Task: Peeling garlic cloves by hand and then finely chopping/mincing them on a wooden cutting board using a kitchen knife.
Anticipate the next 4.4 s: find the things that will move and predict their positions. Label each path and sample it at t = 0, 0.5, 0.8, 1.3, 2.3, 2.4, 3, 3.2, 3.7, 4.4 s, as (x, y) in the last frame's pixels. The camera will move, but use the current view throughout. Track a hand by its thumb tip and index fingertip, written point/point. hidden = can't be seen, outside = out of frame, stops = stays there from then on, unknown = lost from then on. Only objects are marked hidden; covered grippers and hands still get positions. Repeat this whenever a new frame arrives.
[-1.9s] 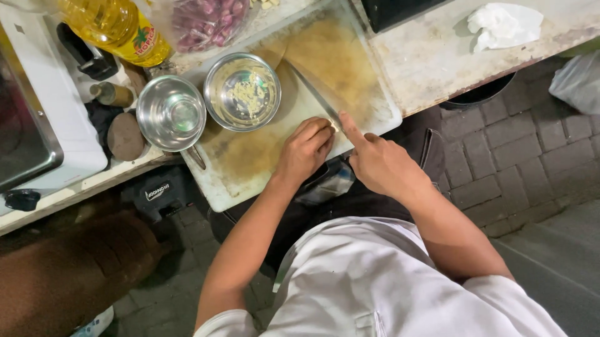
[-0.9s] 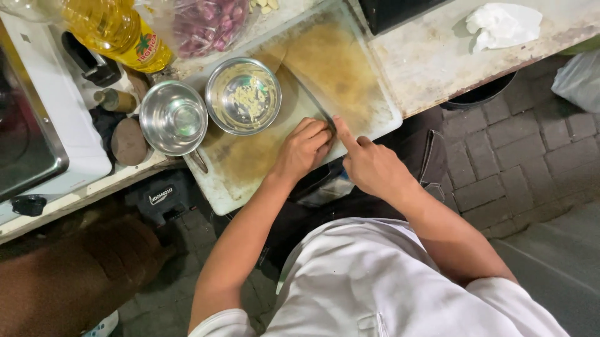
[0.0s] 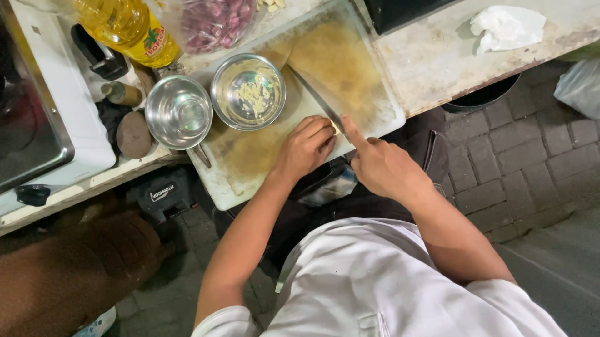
right hand: (362, 158)/(345, 119) (357, 152)/(340, 115) (356, 161)/(341, 123) (357, 158)/(340, 121) (353, 157)/(340, 120) (351, 157)/(338, 119) (350, 158)/(337, 120) (351, 153)/(338, 116) (347, 151)/(333, 114) (350, 158)/(337, 119)

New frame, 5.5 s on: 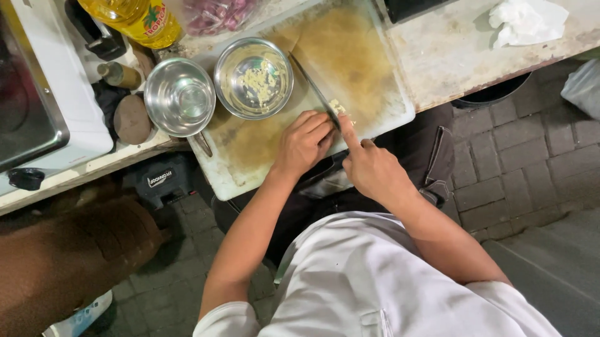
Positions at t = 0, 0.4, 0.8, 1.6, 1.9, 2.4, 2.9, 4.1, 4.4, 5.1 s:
black-handled kitchen knife: (327, 106) (330, 105) (324, 101) (320, 94) (327, 100) (335, 114) (334, 113) (332, 110) stops
garlic clove pieces: (339, 112) (335, 121) (339, 111) (332, 123) (333, 125) (336, 119) (336, 119) (338, 115) stops
right hand: (353, 158)/(343, 117) (356, 154)/(344, 112) (350, 153)/(340, 112) (346, 143)/(335, 104) (357, 147)/(344, 108) (366, 168)/(352, 124) (368, 163)/(355, 124) (361, 166)/(351, 128) (356, 160)/(346, 124) (358, 156)/(347, 119)

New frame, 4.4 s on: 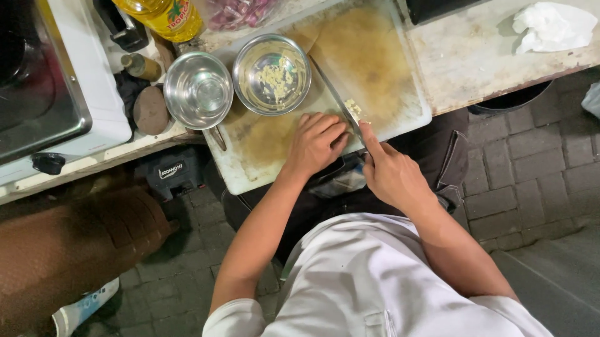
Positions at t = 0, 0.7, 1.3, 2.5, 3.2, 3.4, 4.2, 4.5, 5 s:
garlic clove pieces: (353, 114) (355, 113) (354, 113) (352, 113) (351, 113) (351, 127) (351, 127) (350, 119) (350, 119)
left hand: (349, 131)/(346, 132) (350, 132)/(348, 126) (349, 131)/(350, 123) (345, 129)/(341, 134) (341, 135)/(340, 136) (337, 133)/(337, 132) (344, 133)/(343, 131) stops
right hand: (371, 162)/(362, 125) (373, 158)/(364, 121) (370, 161)/(361, 124) (369, 167)/(360, 124) (362, 160)/(355, 118) (374, 156)/(363, 115) (367, 160)/(359, 118) (363, 157)/(354, 115) (361, 154)/(353, 114)

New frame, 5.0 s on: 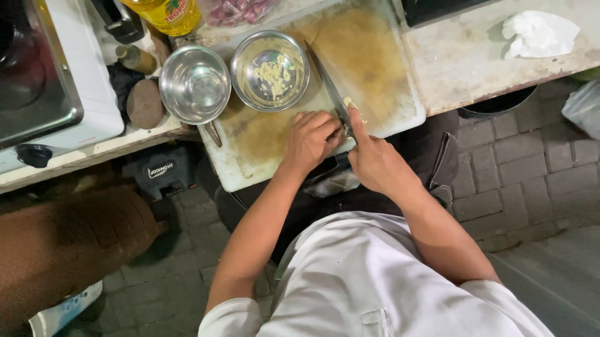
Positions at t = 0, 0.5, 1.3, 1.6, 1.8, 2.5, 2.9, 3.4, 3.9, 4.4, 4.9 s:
black-handled kitchen knife: (337, 100) (336, 98) (337, 100) (336, 97) (355, 92) (349, 105) (344, 105) (343, 112) (341, 109) (336, 103) (347, 100)
garlic clove pieces: (349, 114) (351, 109) (354, 111) (349, 116) (351, 125) (351, 125) (351, 125) (350, 114) (352, 113) (345, 122) (354, 127)
left hand: (343, 130)/(340, 127) (344, 133)/(339, 129) (342, 134)/(338, 131) (342, 133)/(339, 130) (344, 127)/(345, 126) (336, 127)/(341, 126) (340, 140)/(337, 140) (342, 124)/(336, 131) (339, 127)/(336, 132) (337, 126)/(341, 126) (346, 114)/(347, 119)
right hand: (359, 150)/(351, 110) (356, 151)/(351, 112) (354, 153)/(351, 113) (355, 150)/(351, 109) (378, 139)/(368, 102) (374, 154)/(363, 111) (365, 159)/(359, 116) (363, 163)/(357, 122) (360, 160)/(356, 119) (358, 150)/(352, 108) (373, 151)/(365, 111)

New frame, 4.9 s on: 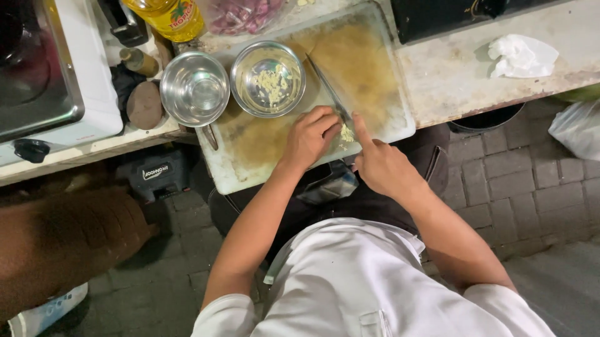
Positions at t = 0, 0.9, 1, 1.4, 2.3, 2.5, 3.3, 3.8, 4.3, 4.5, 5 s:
black-handled kitchen knife: (340, 108) (336, 105) (338, 107) (333, 102) (338, 107) (331, 104) (328, 105) (339, 106) (334, 106) (331, 106) (350, 108)
left hand: (339, 121)/(340, 126) (338, 130)/(339, 128) (338, 129)/(339, 129) (337, 130)/(337, 128) (332, 121)/(332, 123) (332, 122)/(332, 123) (332, 127)/(330, 126) (335, 123)/(337, 125) (337, 128)/(334, 128) (338, 129)/(335, 130) (332, 123)/(331, 116)
right hand: (364, 158)/(357, 119) (357, 157)/(352, 116) (354, 158)/(351, 117) (353, 156)/(351, 113) (361, 159)/(352, 116) (354, 154)/(347, 113) (346, 154)/(342, 111) (362, 159)/(354, 116) (355, 159)/(349, 115) (353, 157)/(348, 114) (379, 151)/(366, 113)

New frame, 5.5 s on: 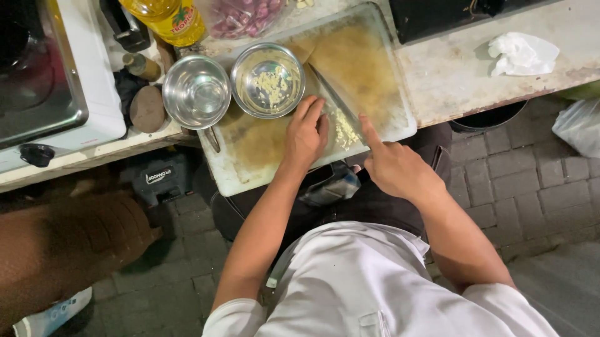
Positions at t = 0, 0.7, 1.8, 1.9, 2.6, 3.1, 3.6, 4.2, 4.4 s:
black-handled kitchen knife: (347, 111) (333, 108) (344, 100) (345, 105) (340, 108) (334, 105) (366, 93) (251, 46) (253, 38)
left hand: (324, 113)/(325, 101) (331, 119)/(329, 122) (330, 123)/(331, 117) (329, 123)/(331, 111) (332, 119)/(335, 119) (332, 122)/(332, 122) (331, 121)/(333, 117) (226, 26)/(234, 25) (239, 25)/(247, 31)
right hand: (372, 161)/(363, 119) (354, 157)/(349, 116) (369, 146)/(357, 107) (377, 148)/(360, 107) (365, 157)/(352, 114) (359, 155)/(347, 111) (379, 137)/(377, 116) (291, 78)/(284, 74) (290, 65)/(283, 58)

